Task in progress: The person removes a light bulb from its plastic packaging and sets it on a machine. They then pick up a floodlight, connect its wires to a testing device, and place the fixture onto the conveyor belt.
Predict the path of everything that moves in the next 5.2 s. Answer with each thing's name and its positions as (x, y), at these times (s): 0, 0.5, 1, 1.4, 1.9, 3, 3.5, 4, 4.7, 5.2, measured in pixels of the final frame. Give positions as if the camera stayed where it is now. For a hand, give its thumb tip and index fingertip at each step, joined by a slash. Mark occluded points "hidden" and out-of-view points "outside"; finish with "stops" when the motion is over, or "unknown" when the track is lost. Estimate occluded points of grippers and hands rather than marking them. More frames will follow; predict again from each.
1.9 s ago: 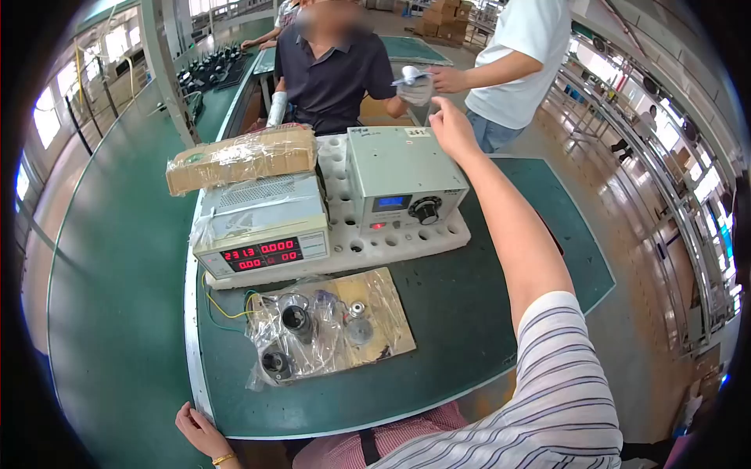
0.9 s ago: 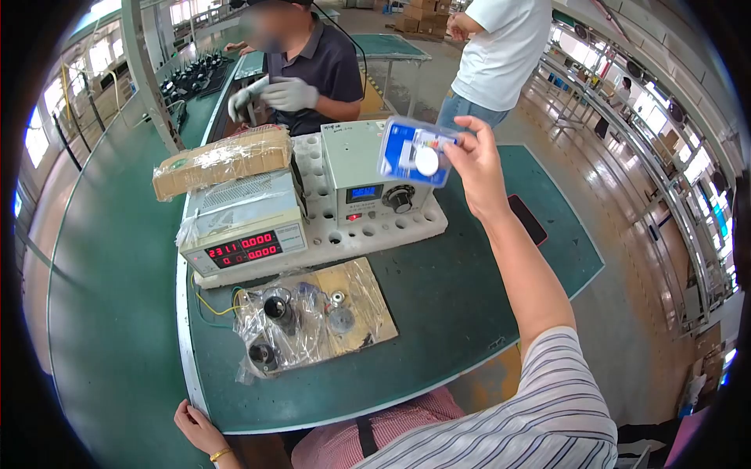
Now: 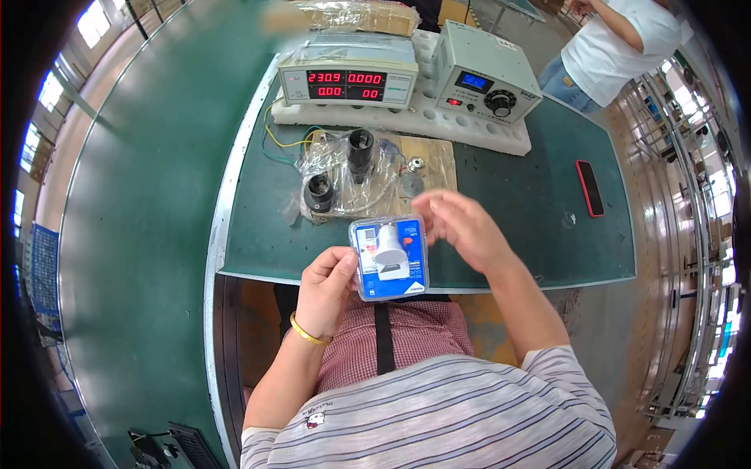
light bulb in blue blister pack: (390, 258) (382, 259) (385, 258) (384, 257) (387, 256) (391, 247) (392, 261) (388, 267) (362, 284) (384, 258)
left hand: (350, 256)/(359, 256) (346, 259)/(356, 259) (351, 261)/(359, 260) (350, 263)/(357, 258) (355, 265)/(361, 256) (371, 279)/(375, 269) (343, 259)/(352, 264) (351, 270)/(352, 269) (329, 249)/(338, 244) (329, 260)/(336, 262)
right hand: (434, 202)/(415, 207) (418, 256)/(411, 258) (417, 260)/(418, 260) (417, 263)/(415, 260) (419, 262)/(418, 257) (420, 258)/(410, 249) (423, 266)/(414, 260) (419, 270)/(409, 263) (386, 310)/(379, 304) (416, 267)/(405, 251)

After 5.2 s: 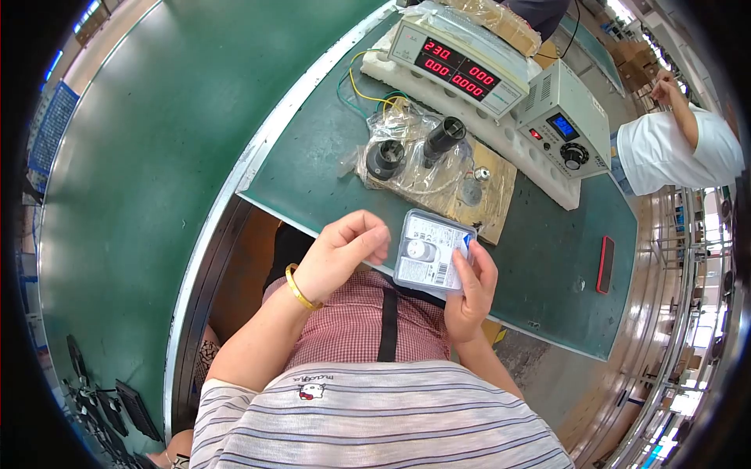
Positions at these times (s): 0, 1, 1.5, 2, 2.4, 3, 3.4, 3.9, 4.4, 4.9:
light bulb in blue blister pack: (433, 252) (430, 253) (412, 244) (411, 258) (411, 233) (414, 232) (404, 234) (403, 225) (408, 238) (425, 217)
left hand: (381, 231)/(386, 237) (396, 250)/(396, 258) (370, 235)/(367, 247) (367, 233)/(367, 248) (362, 215)/(372, 217) (366, 221)/(368, 225) (357, 217)/(362, 225) (355, 211)/(361, 217) (358, 209)/(365, 217) (391, 242)/(398, 241)
right hand: (454, 273)/(454, 253) (449, 274)/(449, 254) (458, 263)/(458, 251) (457, 259)/(460, 250) (441, 266)/(433, 258) (449, 257)/(441, 249) (453, 255)/(439, 253) (440, 264)/(433, 269) (428, 287)/(419, 285) (429, 269)/(423, 266)

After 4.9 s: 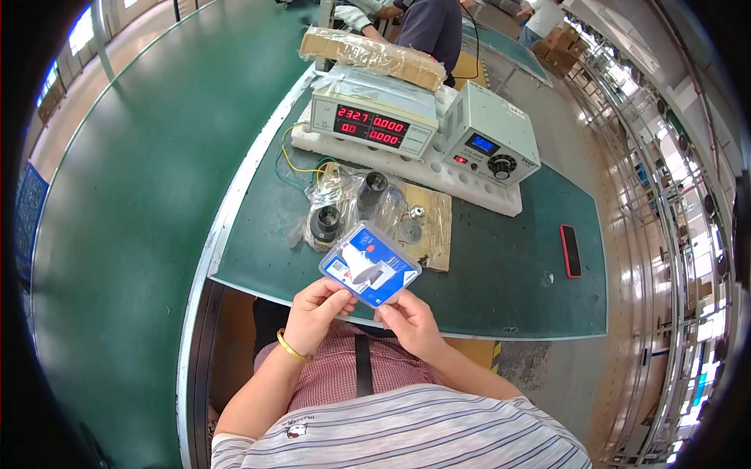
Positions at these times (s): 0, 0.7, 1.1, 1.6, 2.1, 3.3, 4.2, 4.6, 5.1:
light bulb in blue blister pack: (370, 265) (521, 127) (518, 119) (513, 119) stops
black floodlight with sensor and cable: hidden (246, 83) (246, 83) (246, 83) (246, 83) (171, 277) (169, 281) (161, 284) (395, 345)
left hand: (344, 294)/(350, 291) (348, 286)/(354, 284) (347, 287)/(354, 284) (344, 287)/(352, 285) (237, 117)/(237, 120) (155, 289)/(144, 280) (147, 283)/(136, 281) (140, 290)/(132, 282) (358, 316)/(348, 296)
right hand: (382, 309)/(376, 307) (515, 158)/(510, 161) (517, 135)/(512, 141) (523, 106)/(514, 102) (531, 183)/(528, 177) (480, 245)/(485, 236) (506, 117)/(527, 117) (514, 139)/(511, 134) (424, 251)/(410, 232)

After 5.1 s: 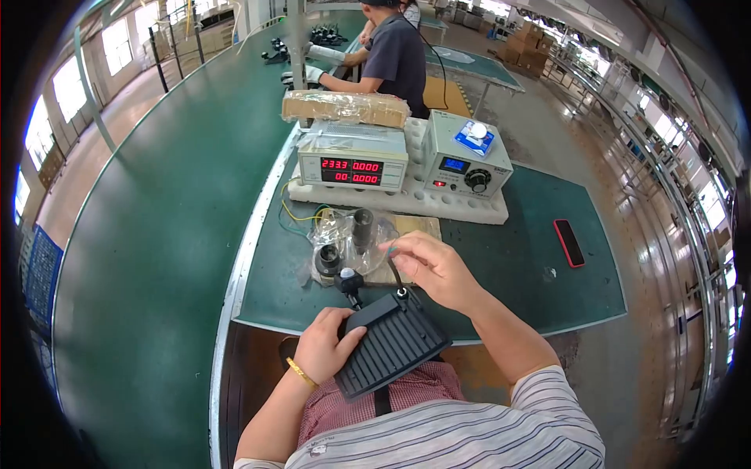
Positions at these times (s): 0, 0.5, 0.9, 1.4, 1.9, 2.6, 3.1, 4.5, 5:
black floodlight with sensor and cable: (390, 345) (414, 344) (416, 333) (417, 329) (413, 327) (411, 324) (411, 324) (412, 357) (239, 391)
left hand: (362, 331)/(352, 315) (389, 333)/(379, 316) (390, 325)/(382, 307) (400, 323)/(393, 303) (400, 323)/(392, 302) (400, 323)/(391, 302) (400, 324)/(391, 302) (372, 350)/(367, 324) unknown
right hand: (400, 262)/(386, 249) (424, 251)/(428, 249) (457, 242)/(449, 245) (434, 242)/(440, 246) (418, 247)/(429, 253) (416, 247)/(429, 252) (416, 248)/(429, 253) (401, 289)/(392, 262) unknown

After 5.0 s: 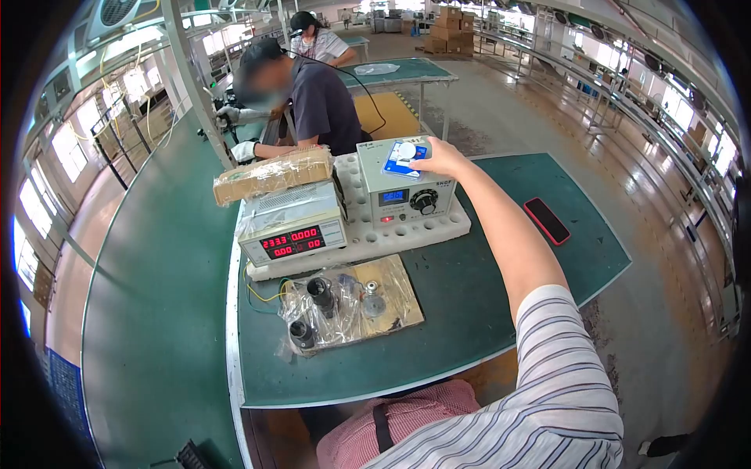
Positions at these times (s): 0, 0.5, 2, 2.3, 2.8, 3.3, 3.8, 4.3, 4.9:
light bulb in blue blister pack: (400, 161) (395, 165) (339, 406) (345, 402) (335, 404) (345, 407) (346, 414) (336, 396) (336, 400)

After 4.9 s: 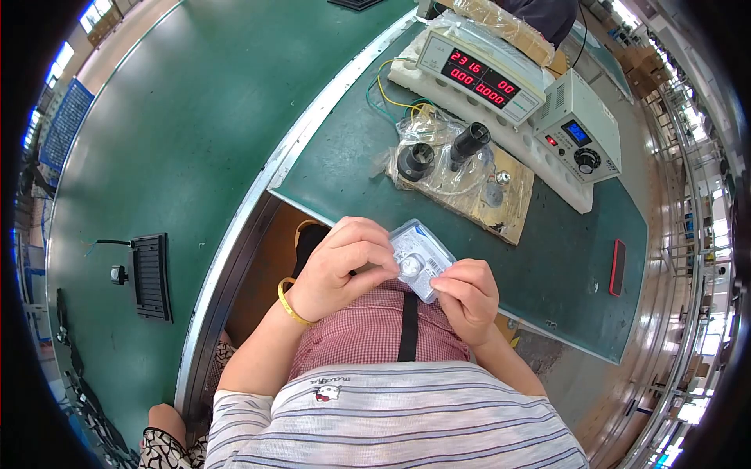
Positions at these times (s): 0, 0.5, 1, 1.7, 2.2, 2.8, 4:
light bulb in blue blister pack: (420, 259) (415, 275) (447, 227) (598, 129) (611, 147) (612, 124) (613, 127)
left hand: (390, 278)/(390, 267) (391, 260)/(390, 256) (337, 194)/(345, 192) (230, 186)/(232, 178) (239, 188)/(239, 179) (234, 186)/(239, 180) (276, 106)/(281, 106)
right hand: (434, 288)/(437, 282) (432, 283)/(435, 272) (492, 230)/(488, 221) (617, 131)/(611, 130) (633, 163)/(639, 159) (609, 138)/(616, 133) (541, 198)/(540, 200)

